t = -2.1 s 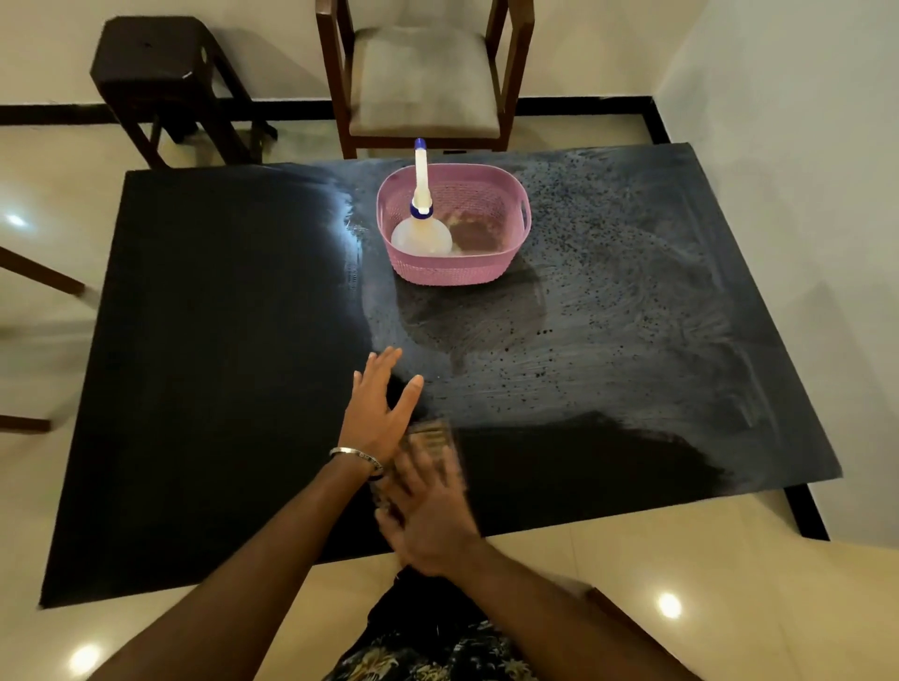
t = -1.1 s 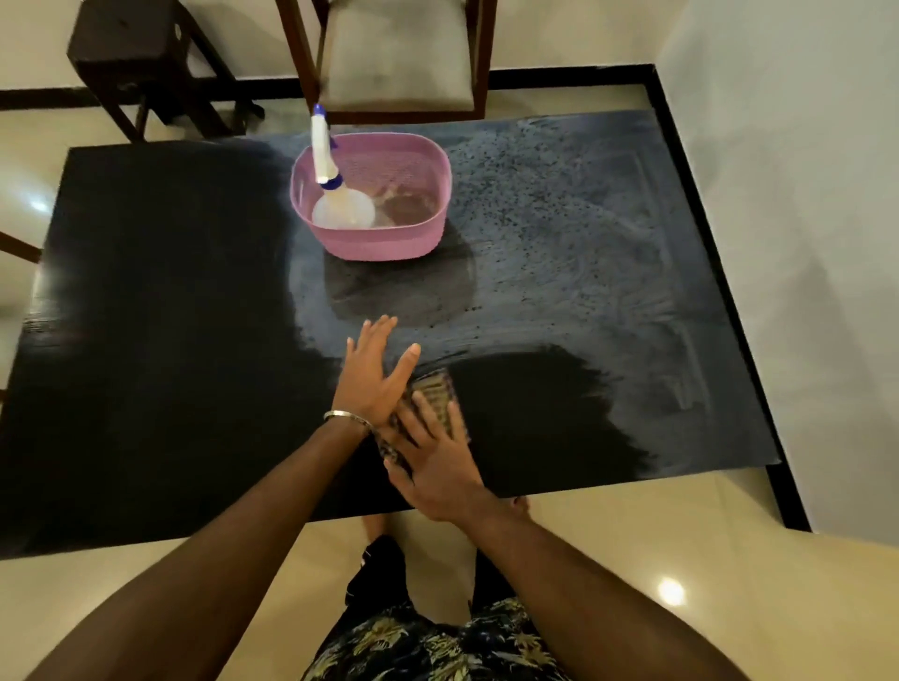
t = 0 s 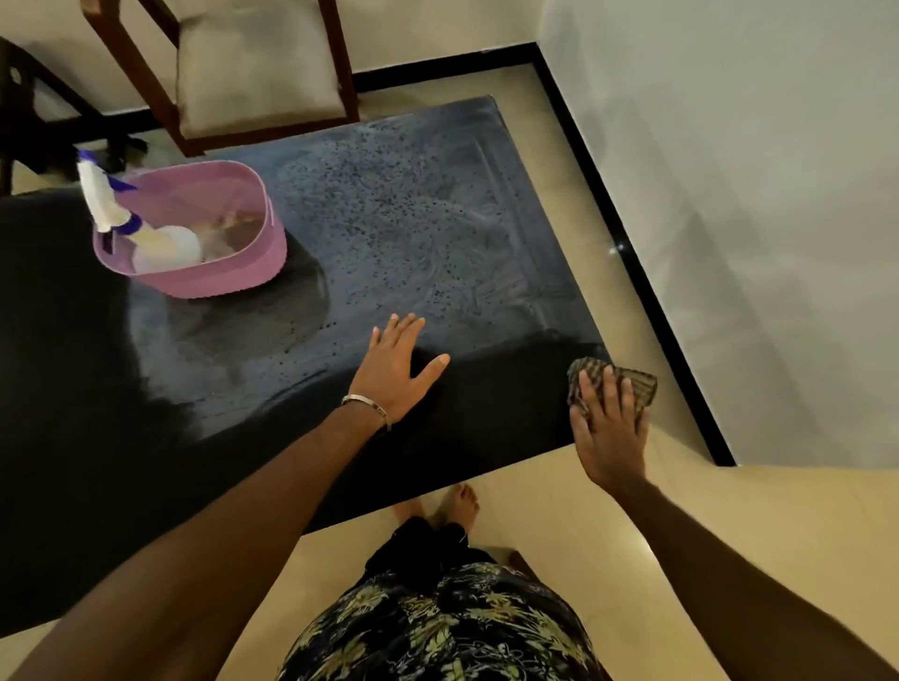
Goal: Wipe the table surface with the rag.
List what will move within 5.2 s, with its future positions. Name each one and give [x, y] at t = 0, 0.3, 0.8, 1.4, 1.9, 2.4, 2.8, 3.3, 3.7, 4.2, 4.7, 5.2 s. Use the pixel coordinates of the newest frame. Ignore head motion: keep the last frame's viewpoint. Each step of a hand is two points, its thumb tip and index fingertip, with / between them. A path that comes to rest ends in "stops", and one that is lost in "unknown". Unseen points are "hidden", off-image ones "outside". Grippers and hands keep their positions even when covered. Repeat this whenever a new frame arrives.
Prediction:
checkered rag: [612, 389] [451, 448] [589, 342] [331, 369] [422, 310] [472, 275] [277, 319] [306, 328] [196, 392] [432, 319] [76, 385] [375, 307]
left hand: [442, 354]/[420, 317] [461, 355]/[441, 318] [382, 331]/[362, 301] [267, 359]/[242, 335] [285, 346]/[258, 323] [219, 348]/[191, 325] [127, 371]/[109, 349] [103, 358]/[87, 334] [114, 364]/[99, 341] [81, 370]/[68, 346] [13, 397]/outside [86, 368]/[67, 343]
right hand: [578, 412]/[589, 376] [427, 502]/[422, 451] [551, 351]/[569, 321] [319, 418]/[302, 383] [386, 335]/[393, 296] [444, 293]/[451, 259] [234, 352]/[252, 318] [288, 361]/[287, 324] [164, 440]/[166, 398] [399, 333]/[424, 305] [46, 451]/[30, 407] [345, 324]/[365, 293]

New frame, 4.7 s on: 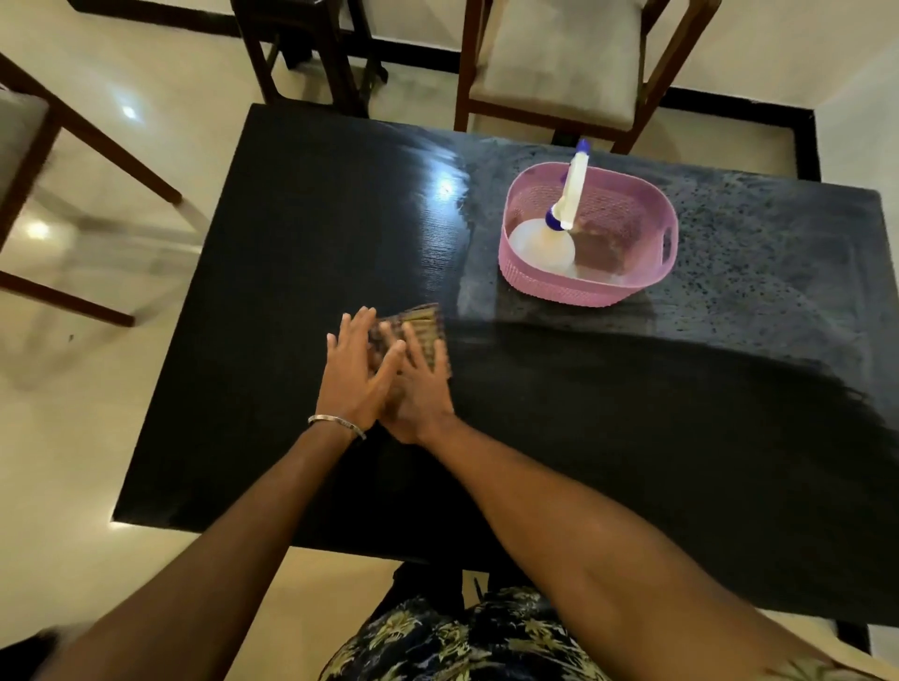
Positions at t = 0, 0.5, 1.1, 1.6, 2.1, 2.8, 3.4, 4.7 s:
checkered rag: [412, 338] [716, 384] [553, 378] [894, 420] outside outside [873, 206] [869, 391]
left hand: [397, 343]/[372, 307] [465, 342]/[439, 304] [506, 342]/[478, 305] [765, 410]/[721, 364] [879, 443]/[836, 390] [871, 333]/[828, 293] [869, 239]/[826, 203] [818, 264]/[779, 228]
right hand: [372, 391]/[368, 341] [672, 386]/[699, 361] [525, 423]/[519, 377] [845, 435]/[857, 399] [895, 566]/outside [880, 416]/[887, 378] [835, 220]/[842, 192] [829, 410]/[832, 376]

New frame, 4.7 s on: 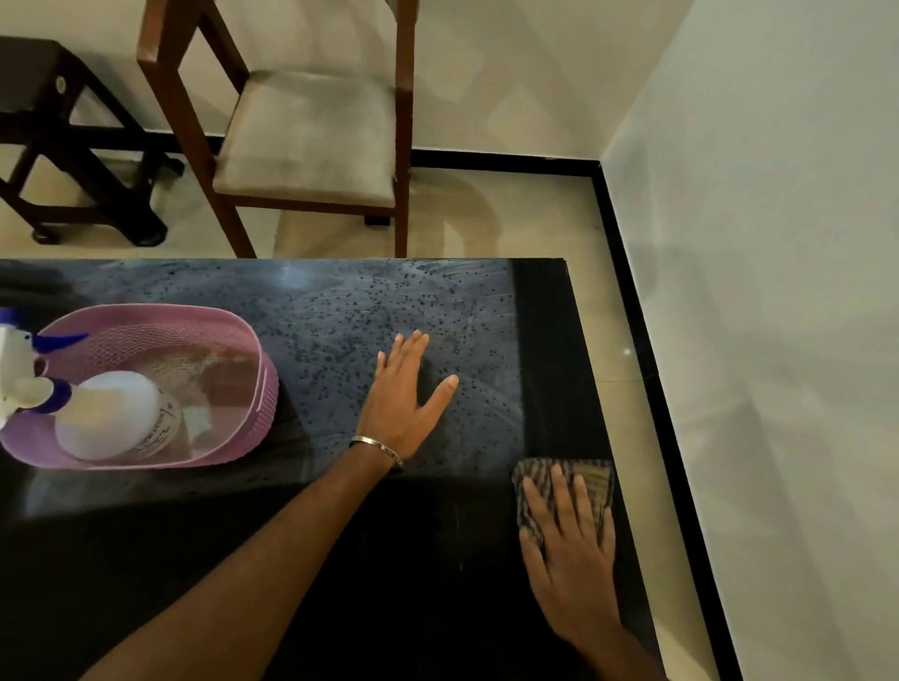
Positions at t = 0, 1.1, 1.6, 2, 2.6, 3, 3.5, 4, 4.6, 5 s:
checkered rag: [563, 497] [547, 272] [473, 286] [414, 332] [442, 386] [521, 331] [453, 312] [345, 266] [440, 337] [578, 415]
left hand: [452, 374]/[423, 331] [392, 326]/[365, 290] [371, 321]/[339, 289] [368, 325]/[337, 288] [384, 350]/[352, 309] [375, 353]/[342, 309] [369, 341]/[337, 301] [355, 293]/[330, 270] [387, 314]/[363, 286] [394, 349]/[373, 314]
right hand: [524, 532]/[532, 481] [505, 281]/[520, 255] [446, 304]/[450, 271] [377, 359]/[389, 317] [402, 419]/[407, 379] [480, 350]/[495, 314] [431, 340]/[429, 301] [318, 311]/[312, 267] [404, 362]/[410, 318] [539, 432]/[558, 391]

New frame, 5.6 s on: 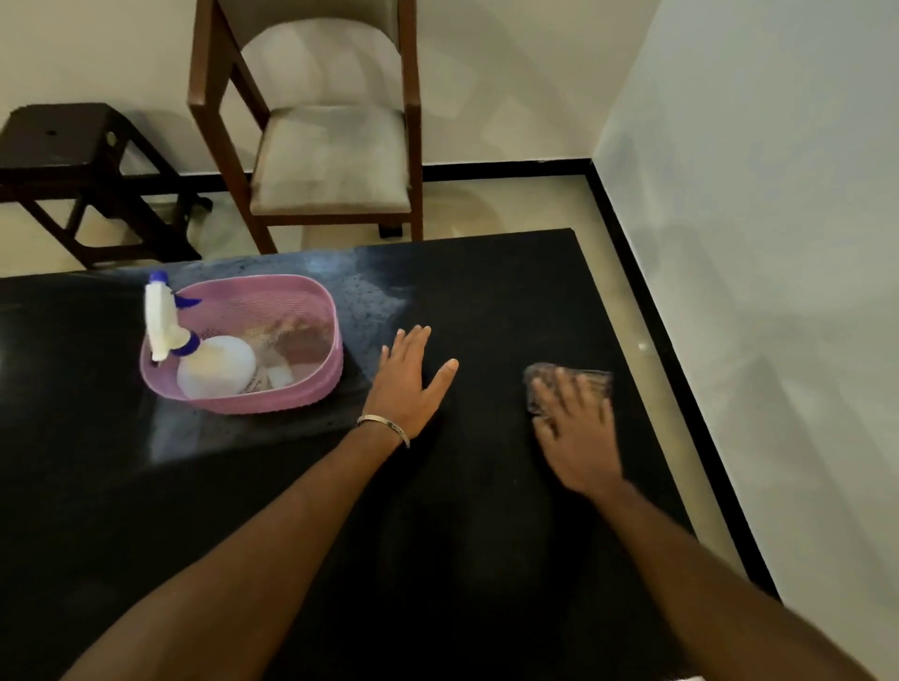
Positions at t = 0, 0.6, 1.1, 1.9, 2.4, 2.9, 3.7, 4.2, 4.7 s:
checkered rag: [567, 390] [455, 407] [408, 442] [325, 505] [290, 522] [379, 478] [269, 537] stops
pink basket with spray bottle: [243, 344] [243, 344] [243, 344] [243, 344] [243, 344] [243, 344] [246, 346] [237, 337] [20, 355]
left hand: [451, 359]/[426, 325] [366, 435]/[345, 387] [234, 481]/[235, 425] [91, 513]/[83, 463] [80, 502]/[65, 459] [122, 481]/[106, 440] [143, 360]/[166, 364] [151, 373]/[166, 370] outside
right hand: [541, 419]/[544, 375] [393, 437]/[405, 390] unknown

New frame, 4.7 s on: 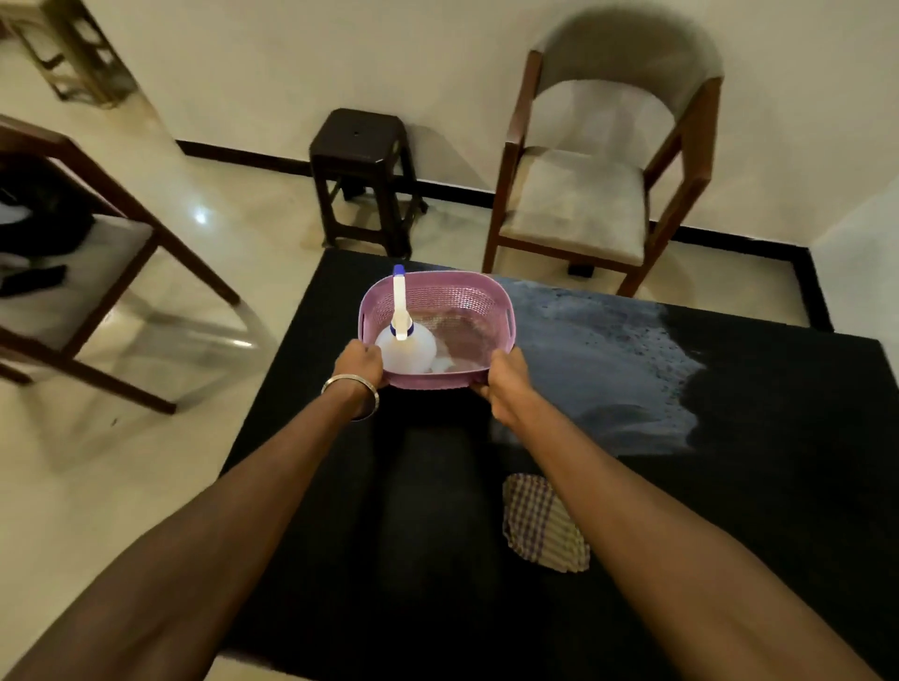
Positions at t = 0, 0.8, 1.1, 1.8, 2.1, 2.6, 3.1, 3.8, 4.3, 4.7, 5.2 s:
checkered rag: [542, 524] [542, 524] [542, 524] [542, 519] [532, 423] [526, 308] [541, 431] [473, 317] [755, 338] [649, 311] [459, 272]
pink basket with spray bottle: [437, 330] [345, 356] stops
left hand: [381, 354]/[376, 353] [284, 385]/[292, 388] [298, 387]/[289, 385] [480, 412]/[475, 377] [478, 380]/[473, 349] [479, 313]/[470, 287] [491, 313]/[480, 287] [485, 296]/[473, 271] [550, 295]/[538, 271] [514, 282]/[499, 262] [456, 250]/[449, 257]
right hand: [491, 358]/[484, 341] [399, 375]/[393, 357] [399, 363]/[403, 363] [521, 536]/[530, 487] [513, 427]/[515, 388] [506, 314]/[513, 286] [534, 434]/[529, 391] [448, 351]/[460, 296] [721, 330]/[749, 318] [620, 302]/[639, 285] [430, 293]/[441, 255]

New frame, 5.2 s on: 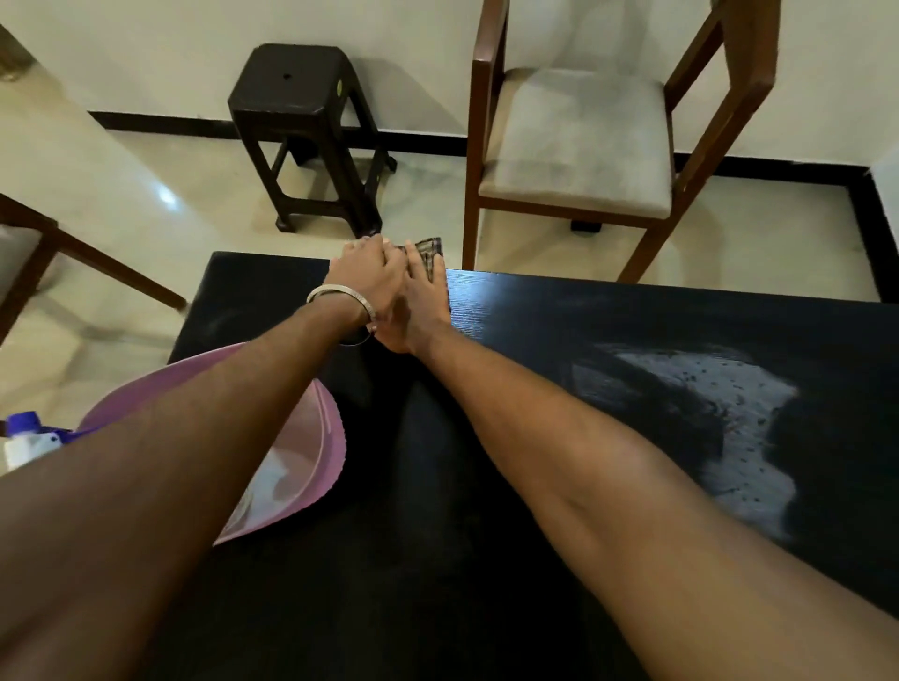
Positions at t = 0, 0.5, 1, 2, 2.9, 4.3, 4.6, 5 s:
checkered rag: [419, 264] [712, 314] [650, 369] [508, 405] [488, 569] outside outside outside
left hand: [393, 245]/[388, 254] [483, 294]/[461, 269] [569, 336]/[544, 293] [522, 378]/[501, 329] [564, 438]/[543, 376] [577, 628]/[543, 540] outside/[565, 625] outside
right hand: [368, 310]/[380, 249] [662, 328]/[682, 285] [597, 385]/[626, 335] [458, 458]/[461, 402] [448, 633]/[449, 548] outside outside outside

